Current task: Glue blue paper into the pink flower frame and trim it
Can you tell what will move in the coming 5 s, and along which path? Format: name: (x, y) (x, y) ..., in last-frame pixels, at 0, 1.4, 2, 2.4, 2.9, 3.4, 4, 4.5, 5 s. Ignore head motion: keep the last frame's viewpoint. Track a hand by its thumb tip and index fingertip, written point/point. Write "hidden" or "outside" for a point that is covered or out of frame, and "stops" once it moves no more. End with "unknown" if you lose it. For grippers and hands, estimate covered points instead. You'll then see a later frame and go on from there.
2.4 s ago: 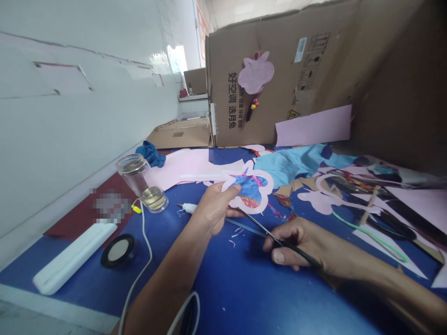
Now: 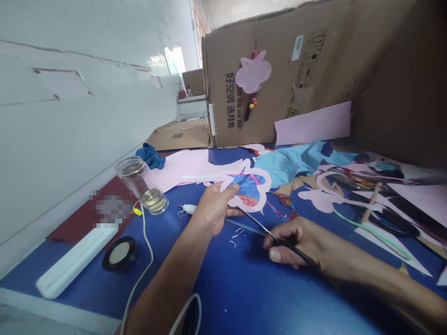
pink paper flower frame with blue insert: (247, 188) (248, 188) (246, 187) (245, 186) (246, 187) (247, 187) (247, 188) (240, 179) (244, 181)
black-handled scissors: (278, 240) (277, 240) (277, 242) (277, 242) (277, 240) (278, 240) (279, 240) (275, 241) (289, 207)
left hand: (241, 183)/(245, 185) (239, 185)/(244, 186) (238, 183)/(243, 184) (238, 182)/(241, 184) (239, 182)/(243, 184) (239, 183)/(244, 185) (241, 183)/(243, 186) (235, 179)/(235, 178) (241, 181)/(240, 178)
right hand: (268, 262)/(268, 261) (267, 260)/(270, 263) (267, 262)/(274, 267) (269, 266)/(271, 263) (268, 265)/(271, 262) (268, 262)/(272, 263) (268, 260)/(275, 265) (267, 266)/(269, 262) (275, 222)/(264, 210)

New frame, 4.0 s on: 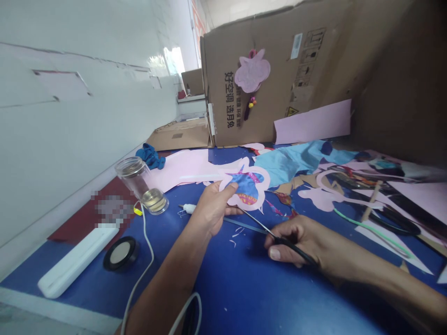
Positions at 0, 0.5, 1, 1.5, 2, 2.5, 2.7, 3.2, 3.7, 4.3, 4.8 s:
pink paper flower frame with blue insert: (247, 187) (239, 179) (244, 180) (254, 184) (254, 179) (228, 168) (227, 170) (228, 172) stops
black-handled scissors: (278, 239) (274, 240) (289, 206) (292, 199) (305, 191) (270, 217) (267, 219) (264, 223) stops
left hand: (240, 182)/(243, 185) (234, 179)/(234, 177) (241, 181)/(239, 177) (253, 187)/(252, 187) (260, 194)/(262, 194) (238, 180)/(236, 179) (237, 181)/(235, 180) (239, 184)/(240, 182) stops
right hand: (267, 259)/(275, 264) (266, 265)/(269, 260) (274, 221)/(264, 209) (277, 205)/(267, 202) (290, 191)/(278, 186) (254, 227)/(256, 227) (248, 233)/(253, 231) (247, 235)/(250, 234) (247, 235)/(249, 237) stops

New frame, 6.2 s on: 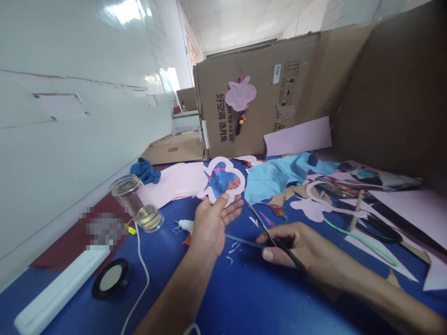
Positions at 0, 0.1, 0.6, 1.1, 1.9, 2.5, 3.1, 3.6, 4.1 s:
pink paper flower frame with blue insert: (225, 181) (226, 180) (244, 192) (252, 201) (252, 204) stops
black-handled scissors: (273, 239) (273, 244) (290, 252) (298, 253) (291, 245) stops
left hand: (229, 193)/(231, 191) (230, 193)/(233, 192) (243, 205)/(248, 208) (249, 214)/(254, 218) (251, 217)/(254, 218) stops
right hand: (261, 258)/(261, 255) (262, 264)/(260, 258) (285, 276)/(284, 275) (292, 278)/(298, 282) (292, 269)/(294, 272) stops

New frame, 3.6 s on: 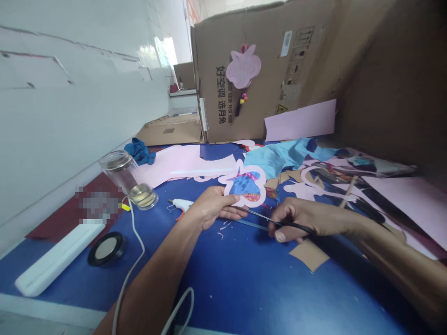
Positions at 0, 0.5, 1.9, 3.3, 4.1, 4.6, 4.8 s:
pink paper flower frame with blue insert: (246, 185) (246, 185) (233, 175) (227, 164) (236, 172) (239, 177) (240, 174)
black-handled scissors: (279, 222) (279, 222) (289, 221) (279, 189) (275, 186) stops
left hand: (243, 198)/(246, 201) (242, 198)/(247, 202) (231, 188)/(235, 187) (222, 171)/(221, 177) (233, 177)/(232, 184) (236, 177)/(235, 185) (235, 176)/(235, 182)
right hand: (275, 242)/(279, 245) (276, 242)/(278, 245) (284, 239)/(285, 235) (267, 200)/(274, 197) (264, 192)/(265, 189) (271, 192)/(269, 187) (274, 193)/(267, 188)

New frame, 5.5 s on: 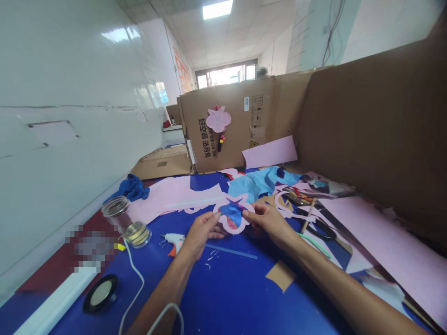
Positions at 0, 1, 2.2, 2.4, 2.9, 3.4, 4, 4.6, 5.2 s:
pink paper flower frame with blue insert: (233, 214) (235, 205) (232, 204) (231, 204) (229, 203) (228, 203) (228, 205) stops
right hand: (241, 213)/(248, 217) (245, 206)/(249, 210) (235, 214)/(242, 217) (235, 216)/(242, 217) (234, 223)/(238, 220) (234, 223)/(238, 222) (235, 220)/(238, 221) stops

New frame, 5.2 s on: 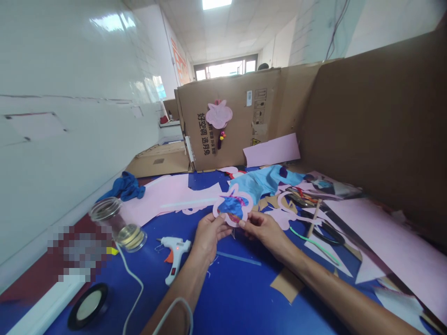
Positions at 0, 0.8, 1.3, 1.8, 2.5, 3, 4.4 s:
pink paper flower frame with blue insert: (233, 207) (231, 218) (239, 212) (239, 213) (233, 213) (241, 220) (242, 209)
left hand: (229, 213)/(228, 215) (226, 212)/(224, 209) (231, 217)/(233, 213) (225, 217)/(220, 202) (229, 215)/(224, 209) (235, 222)/(233, 216) (239, 218)/(240, 221)
right hand: (237, 222)/(240, 226) (238, 226)/(238, 225) (246, 216)/(247, 217) (253, 213)/(252, 212) (257, 209)/(252, 197) (246, 216)/(250, 218) (248, 212)/(255, 222)

